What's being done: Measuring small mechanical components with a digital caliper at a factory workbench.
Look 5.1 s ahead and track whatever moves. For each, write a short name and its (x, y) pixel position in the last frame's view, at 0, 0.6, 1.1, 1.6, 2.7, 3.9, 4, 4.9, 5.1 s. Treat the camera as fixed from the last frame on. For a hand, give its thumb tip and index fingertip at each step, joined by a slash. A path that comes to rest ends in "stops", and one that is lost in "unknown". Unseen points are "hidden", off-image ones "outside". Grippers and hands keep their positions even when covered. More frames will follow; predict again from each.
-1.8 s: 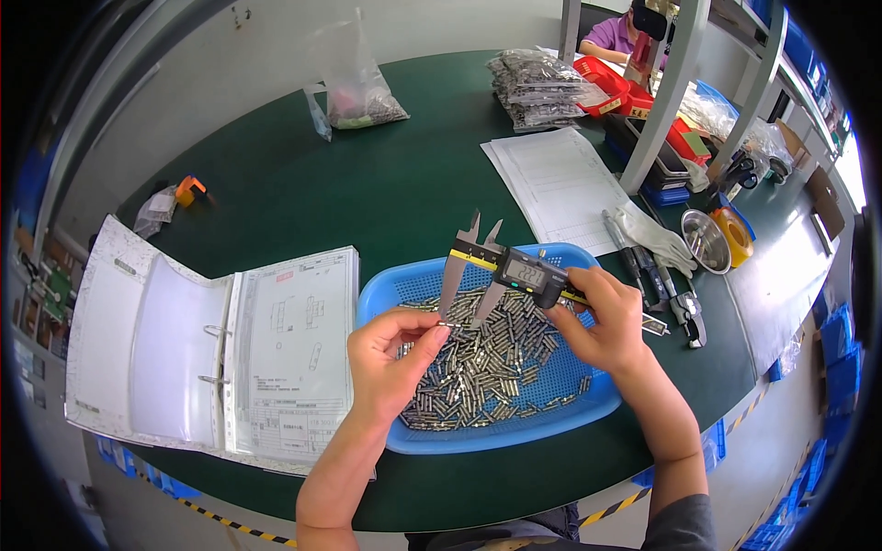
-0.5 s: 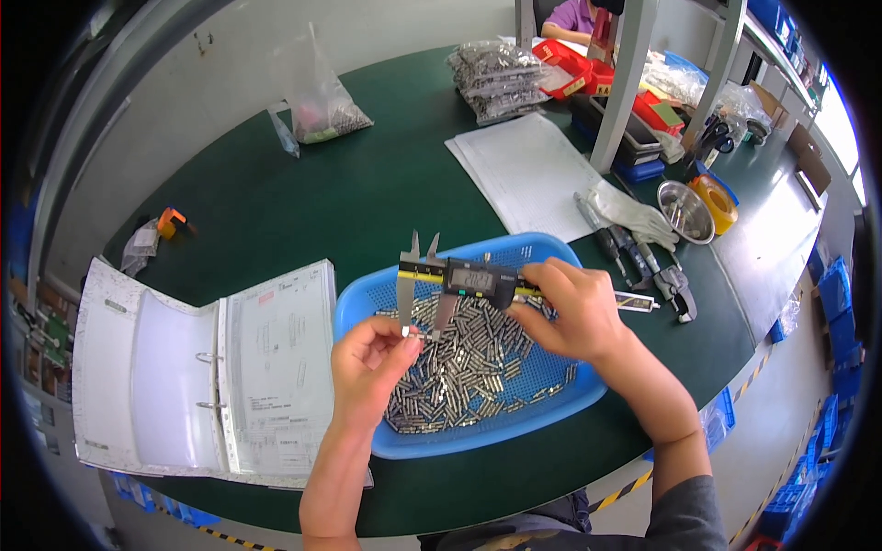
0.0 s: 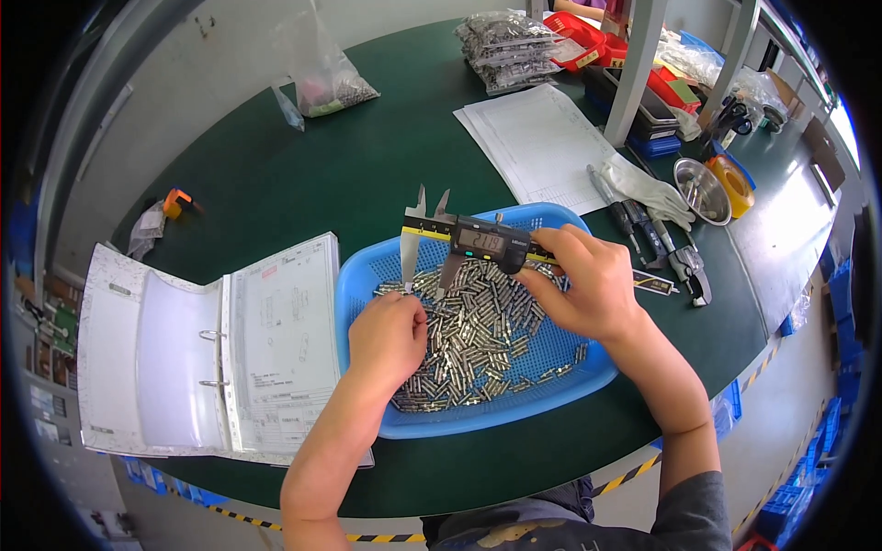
digital caliper: (488, 242) (490, 239) (495, 250) (495, 254) (488, 239) (503, 255) (504, 255) (488, 256) (484, 254)
small metal pin: hidden (409, 296) (422, 308) (425, 310) hidden hidden hidden hidden hidden
left hand: (418, 324)/(418, 322) (425, 311)/(421, 298) (419, 314)/(413, 301) (416, 316)/(411, 305) (417, 318)/(420, 308) (419, 317)/(413, 303) stops
right hand: (527, 276)/(541, 241) (529, 273)/(542, 238) (527, 281)/(540, 245) (527, 283)/(543, 252) (527, 272)/(541, 241) (531, 283)/(543, 248) (531, 283)/(543, 248) (523, 287)/(547, 258) (526, 285)/(542, 251)

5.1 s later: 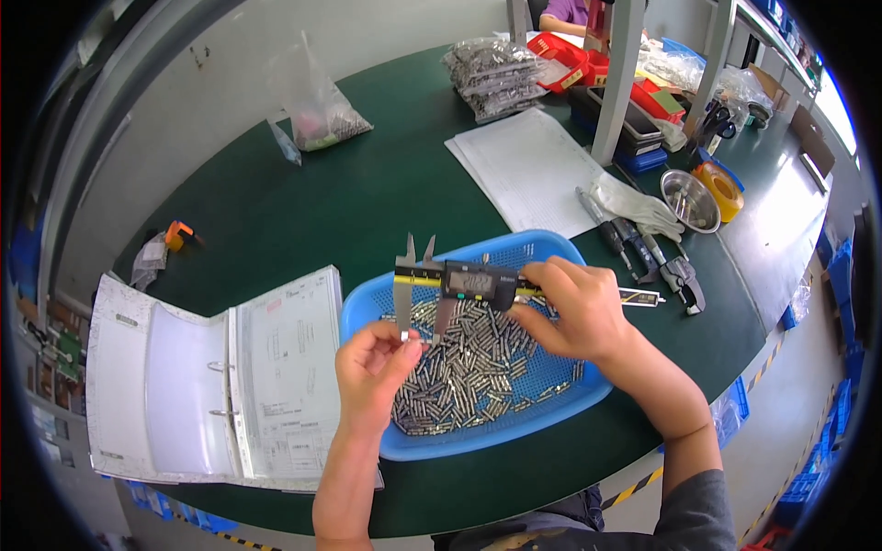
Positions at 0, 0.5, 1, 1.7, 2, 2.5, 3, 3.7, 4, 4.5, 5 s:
small metal pin: hidden hidden (419, 323) (422, 341) (418, 338) (419, 342) (423, 345) hidden hidden hidden hidden
small metal pin: hidden hidden hidden hidden hidden hidden hidden (430, 339) (413, 332) (419, 338) (422, 341)
left hand: (413, 344)/(408, 333) (426, 349)/(422, 347) (431, 339)/(427, 331) (412, 348)/(411, 331) (410, 346)/(407, 329) (412, 349)/(408, 331) (423, 353)/(415, 345) (426, 351)/(427, 341) (407, 338)/(401, 325) (413, 345)/(410, 332) (415, 347)/(411, 333)

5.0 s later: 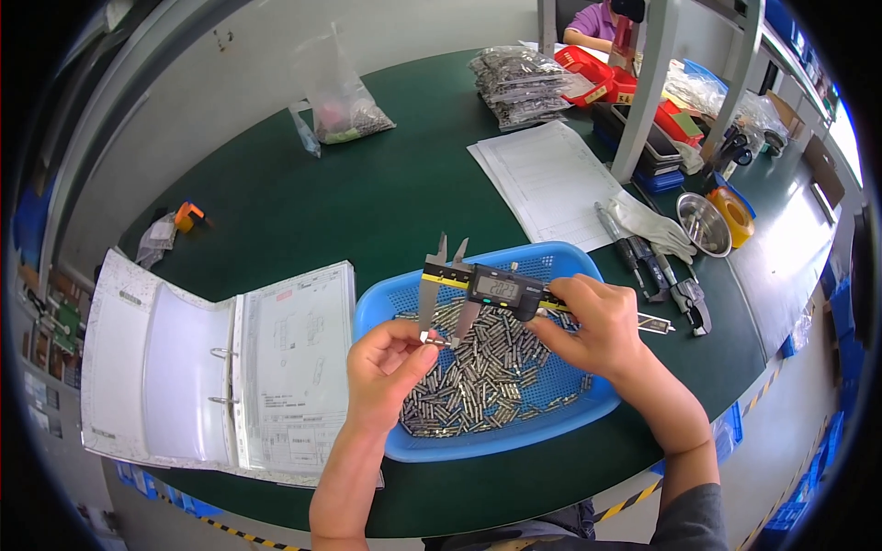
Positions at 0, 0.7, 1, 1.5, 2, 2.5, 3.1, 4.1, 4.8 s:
digital caliper: (504, 289) (505, 276) (504, 276) (505, 279) (508, 286) (508, 291) (498, 295) (521, 272) (512, 293)
left hand: (432, 349)/(429, 335) (456, 364)/(448, 364) (453, 378)/(444, 375) (437, 350)/(433, 340) (437, 345)/(414, 314) (434, 343)/(414, 313) (438, 347)/(419, 313) (442, 364)/(439, 358) (452, 353)/(438, 320)
right hand: (535, 322)/(556, 297) (538, 308)/(552, 276) (538, 310)/(551, 278) (537, 313)/(552, 280) (540, 316)/(552, 285) (539, 318)/(552, 289) (535, 323)/(556, 297) (548, 302)/(558, 274) (542, 318)/(550, 285)

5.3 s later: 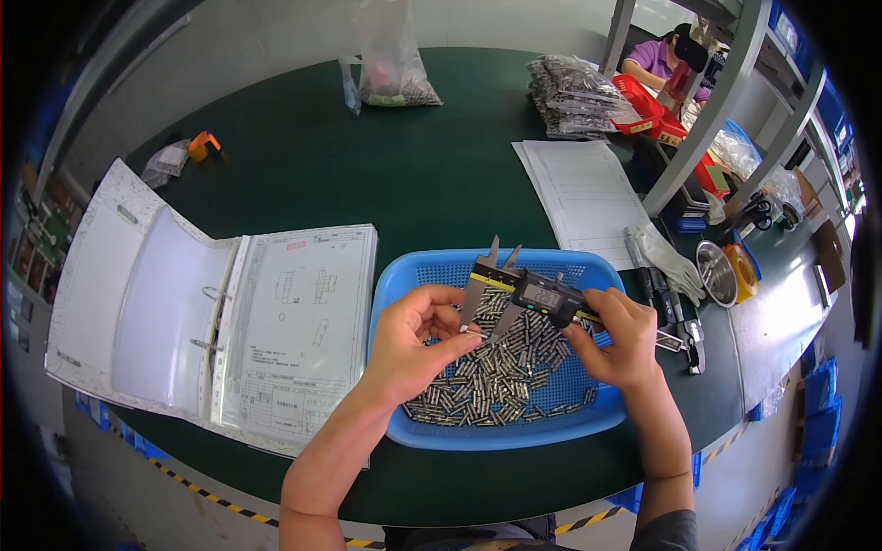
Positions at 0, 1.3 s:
left hand: (478, 340)/(470, 302) (439, 372)/(446, 350)

